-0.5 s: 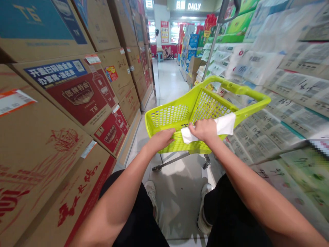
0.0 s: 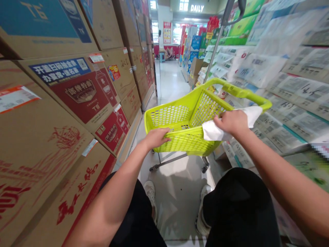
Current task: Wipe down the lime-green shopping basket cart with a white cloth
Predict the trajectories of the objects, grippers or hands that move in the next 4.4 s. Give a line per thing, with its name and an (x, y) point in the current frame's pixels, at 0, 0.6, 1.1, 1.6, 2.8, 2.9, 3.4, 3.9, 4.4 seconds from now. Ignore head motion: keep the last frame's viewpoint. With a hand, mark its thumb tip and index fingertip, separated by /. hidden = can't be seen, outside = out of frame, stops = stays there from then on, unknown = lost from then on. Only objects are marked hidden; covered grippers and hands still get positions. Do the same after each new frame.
white cloth: (231, 124) (208, 130) (192, 136) (225, 122) (205, 128) (222, 122) (190, 134) (190, 132) (210, 126)
right hand: (214, 116)/(222, 121) (196, 122)/(203, 126) (174, 129)/(178, 134) (207, 117)/(212, 120) (192, 124)/(197, 126) (204, 119)/(209, 122) (183, 132)/(185, 127) (176, 142)/(180, 125) (190, 133)/(194, 121)

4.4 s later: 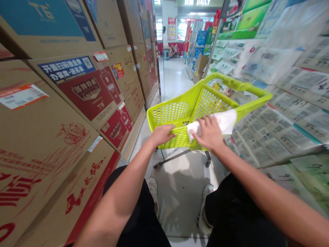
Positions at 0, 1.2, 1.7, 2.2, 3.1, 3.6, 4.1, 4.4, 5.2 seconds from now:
white cloth: (213, 125) (228, 120) (202, 130) (175, 137) (180, 137) (201, 130) (201, 128) (229, 122) (203, 128)
left hand: (174, 135)/(173, 131) (174, 136)/(172, 133) (159, 122)/(157, 113) (160, 121)/(156, 116) (159, 121)/(156, 117) (159, 120)/(156, 117) (154, 122)/(153, 116) (152, 122)/(151, 116) unknown
right hand: (192, 132)/(197, 119) (212, 125)/(215, 112) (195, 122)/(199, 123) (157, 132)/(167, 134) (164, 133)/(180, 134) (187, 123)/(198, 127) (190, 120)/(200, 125) (212, 115)/(221, 118) (195, 122)/(198, 124)

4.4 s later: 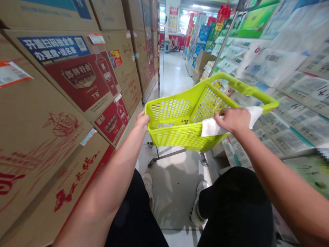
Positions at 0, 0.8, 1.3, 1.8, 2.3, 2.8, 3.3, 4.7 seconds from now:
lime-green shopping cart: (196, 113) (196, 110) (191, 109) (193, 111) (192, 112) (194, 112) (196, 114) (199, 114)
white cloth: (231, 121) (205, 126) (189, 135) (199, 142) (193, 145) (189, 145) (192, 150) (207, 147)
right hand: (216, 114)/(224, 117) (197, 120)/(199, 122) (189, 145)/(189, 134) (177, 141)/(182, 141) (189, 144)/(194, 144) (183, 144)/(188, 143) (171, 143)/(176, 142) (203, 137)/(204, 143)

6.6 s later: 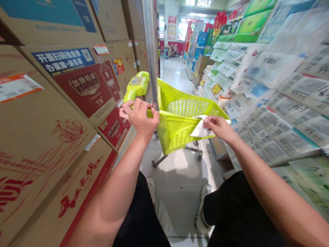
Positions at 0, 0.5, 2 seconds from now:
white cloth: (208, 127) (209, 127) (182, 127)
left hand: (153, 111)/(152, 111) (154, 112)/(154, 112) (150, 105)/(145, 107)
right hand: (204, 121)/(204, 124) (207, 118)/(207, 122) (185, 116)/(187, 124)

